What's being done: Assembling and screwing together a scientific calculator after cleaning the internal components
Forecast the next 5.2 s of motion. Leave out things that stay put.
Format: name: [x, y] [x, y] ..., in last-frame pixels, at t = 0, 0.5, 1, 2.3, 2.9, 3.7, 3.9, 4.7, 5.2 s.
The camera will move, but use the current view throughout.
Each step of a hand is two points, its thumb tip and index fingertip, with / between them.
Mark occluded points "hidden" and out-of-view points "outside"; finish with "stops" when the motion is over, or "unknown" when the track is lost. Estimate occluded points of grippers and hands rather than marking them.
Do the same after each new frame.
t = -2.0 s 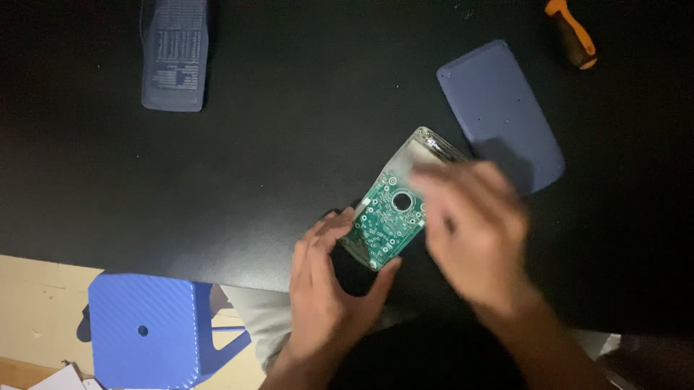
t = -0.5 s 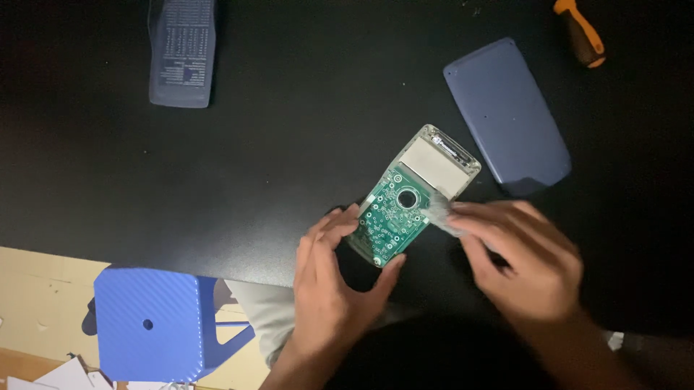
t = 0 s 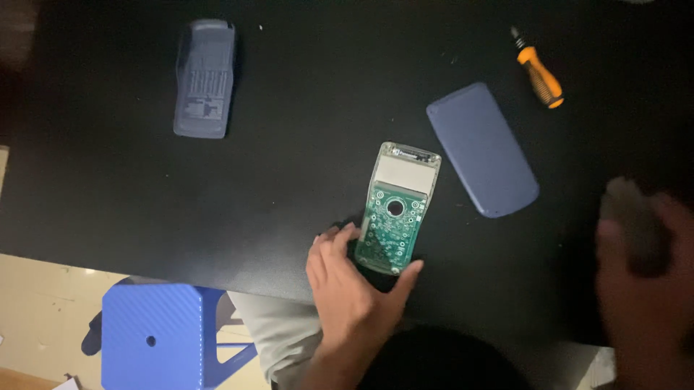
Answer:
grey scientific calculator body with green circuit board: [397, 208] [419, 210] [419, 207] hidden hidden hidden [438, 214] [452, 244] [480, 244]
blue calculator back cover with screw holes: [481, 149] [479, 144] [478, 182] [420, 202] [405, 211] [423, 215] [443, 233] [460, 290] [491, 273]
grey cleaning cloth: [634, 225] [650, 227] stops
left hand: [417, 265]/[349, 230] [424, 279]/[383, 245] [422, 283]/[397, 228] [414, 155]/[403, 149] [363, 175]/[351, 172] [353, 209]/[338, 195] [343, 208]/[340, 199] [328, 245]/[331, 225] [359, 251]/[347, 222]
right hand: [607, 226]/[659, 201] [464, 194]/[510, 138] [461, 228]/[523, 176] [405, 245]/[448, 196] [452, 252]/[466, 219] [490, 248]/[509, 237] [537, 236]/[552, 236] [603, 325]/[587, 273] [608, 287]/[594, 256]

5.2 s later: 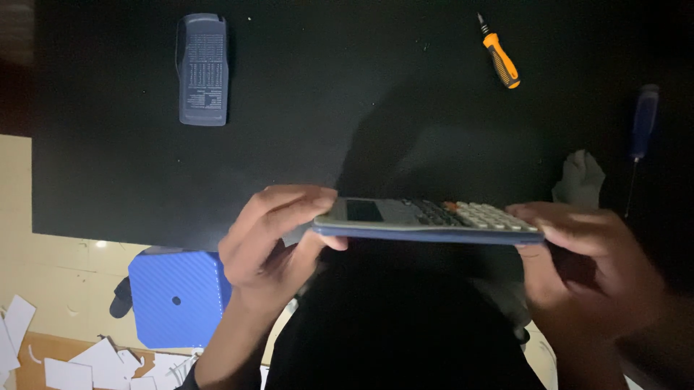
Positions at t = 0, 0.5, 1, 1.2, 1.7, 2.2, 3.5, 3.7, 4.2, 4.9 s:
grey scientific calculator body with green circuit board: [426, 214] [419, 188] hidden hidden hidden hidden hidden hidden hidden hidden
blue calculator back cover with screw holes: [427, 235] [413, 203] [398, 184] [397, 183] [402, 175] stops
blue-handled screwdriver: [640, 147] [640, 147] [640, 147] [640, 147] [640, 147] [640, 147] [640, 147] [642, 129] [657, 119] outside
left hand: [336, 224]/[327, 205] [343, 189]/[335, 183] [351, 165]/[340, 158] [348, 171]/[339, 156] [357, 168]/[345, 155] [353, 160]/[340, 154] [348, 178]/[333, 157] [338, 205]/[328, 182] [339, 208]/[332, 191] [337, 212]/[333, 198]
right hand: [525, 241]/[517, 219] [490, 219]/[509, 209] [443, 193]/[453, 184] [449, 192]/[455, 180] [453, 177]/[468, 167] [454, 180]/[467, 173] [616, 156]/[623, 151] [646, 140]/[689, 130] [652, 133]/[678, 128] outside

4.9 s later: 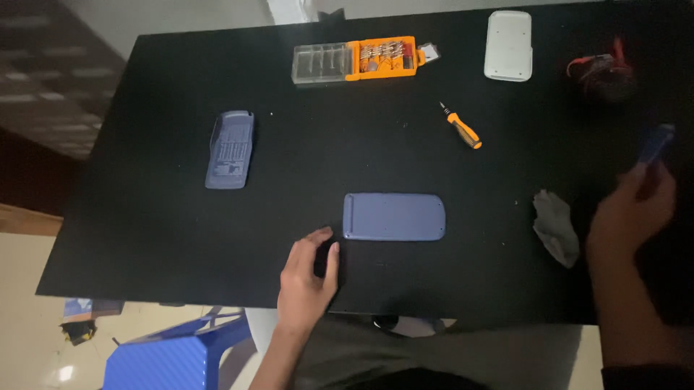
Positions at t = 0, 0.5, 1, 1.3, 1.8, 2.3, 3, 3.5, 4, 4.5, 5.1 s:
blue-handled screwdriver: [648, 160] [671, 174] [424, 126] [414, 123] [413, 130] [424, 126] [436, 123] [430, 128] [452, 140] [450, 221] [538, 226]
left hand: [335, 249]/[331, 236] [337, 252]/[333, 239] [340, 247]/[337, 239] [338, 246]/[335, 240] [338, 250]/[336, 239] [342, 256]/[337, 243] [345, 255]/[340, 242] [343, 254]/[337, 243] [342, 249]/[341, 242] [389, 228]/[391, 225] [369, 200]/[373, 202]
right hand: [642, 171]/[655, 159] [637, 157]/[661, 154] [413, 129]/[424, 121] [408, 127]/[410, 117] [409, 133]/[406, 122] [403, 125]/[417, 125] [417, 123]/[428, 116] [408, 129]/[427, 128] [412, 151]/[431, 152] [406, 239]/[443, 238] [496, 220]/[508, 237]

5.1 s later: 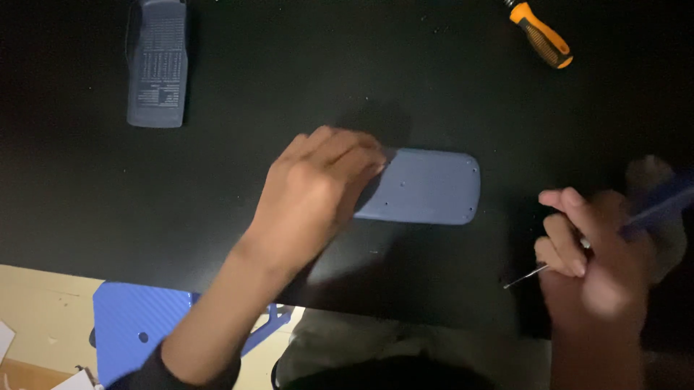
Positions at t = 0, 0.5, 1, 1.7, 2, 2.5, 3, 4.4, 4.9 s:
blue-handled screwdriver: [640, 219] [632, 214] [629, 213] [625, 215] [626, 216] [642, 193] [533, 102] [521, 123] [503, 128]
left hand: [369, 161]/[376, 165] [362, 155]/[377, 167] [363, 162]/[384, 163] [389, 162]/[383, 137] [389, 160]/[385, 137] [389, 192]/[406, 154] [388, 196]/[409, 159] [382, 180]/[394, 156] [382, 183]/[392, 158]
right hand: [564, 196]/[581, 228] [553, 198]/[583, 234] [552, 198]/[581, 231] [547, 197]/[583, 237] [547, 197]/[580, 229] outside/[659, 148] [571, 82]/[556, 62] [556, 108]/[538, 91] [532, 113]/[520, 96]

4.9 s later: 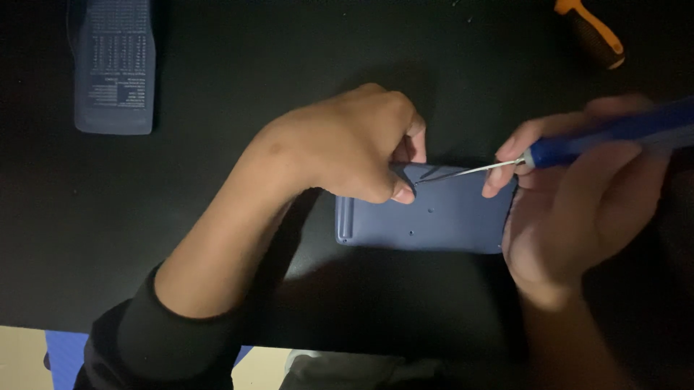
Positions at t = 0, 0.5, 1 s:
blue-handled screwdriver: [569, 146] [559, 149] [533, 151]
right hand: [617, 132]/[591, 109] [601, 131]/[574, 111] [528, 158]/[516, 130]

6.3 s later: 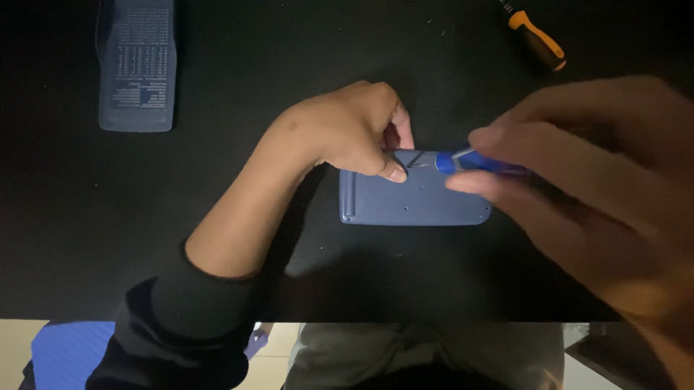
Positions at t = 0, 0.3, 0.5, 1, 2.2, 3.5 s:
blue-handled screwdriver: hidden [456, 164] [459, 155] [467, 147] [458, 153] [432, 159]

